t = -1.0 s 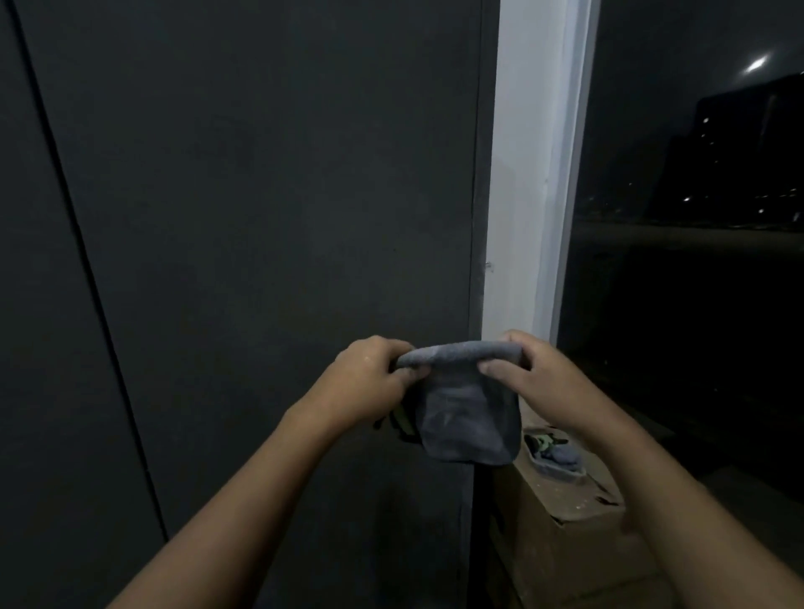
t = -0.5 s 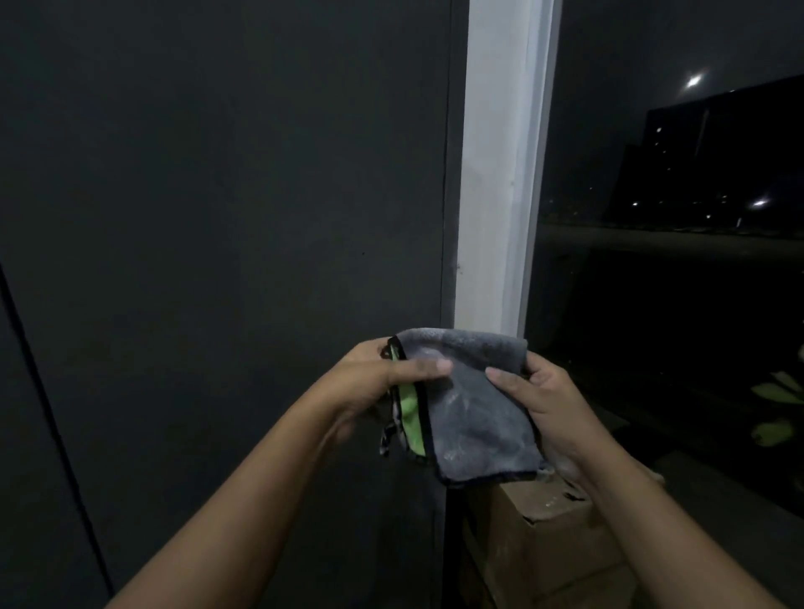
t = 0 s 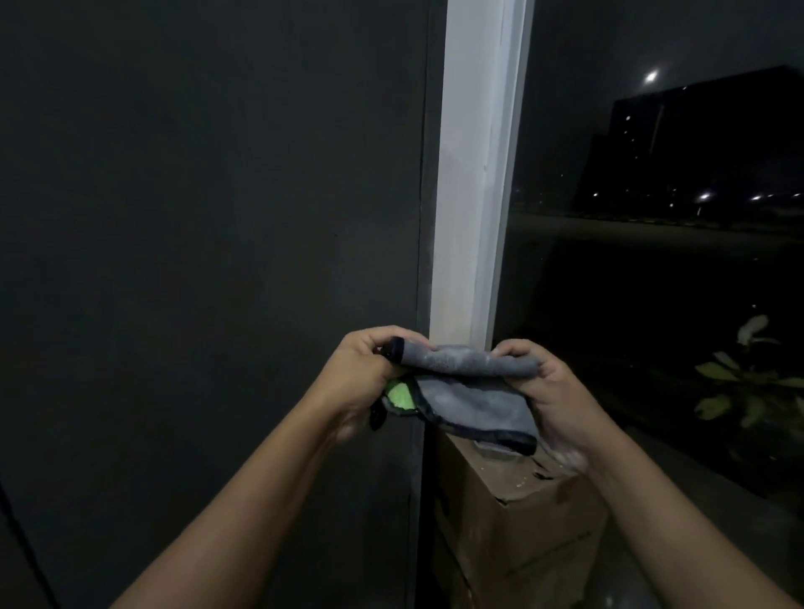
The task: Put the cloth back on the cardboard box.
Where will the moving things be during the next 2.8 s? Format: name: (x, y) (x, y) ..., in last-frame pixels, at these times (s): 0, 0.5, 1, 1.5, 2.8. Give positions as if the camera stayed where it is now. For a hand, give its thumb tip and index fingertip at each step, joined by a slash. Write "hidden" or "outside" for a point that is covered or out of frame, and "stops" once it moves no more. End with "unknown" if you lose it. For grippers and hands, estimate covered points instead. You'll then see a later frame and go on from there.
gray and green microfiber cloth: (460, 389) (465, 401) (509, 434) (526, 444) (489, 420)
left hand: (412, 368)/(433, 353) (438, 396)/(431, 364) (476, 428)/(488, 416) (509, 457)/(499, 438) (479, 419)/(475, 417)
right hand: (499, 368)/(489, 359) (500, 394)/(492, 354) (537, 435)/(530, 416) (549, 450)/(541, 430) (501, 422)/(490, 415)

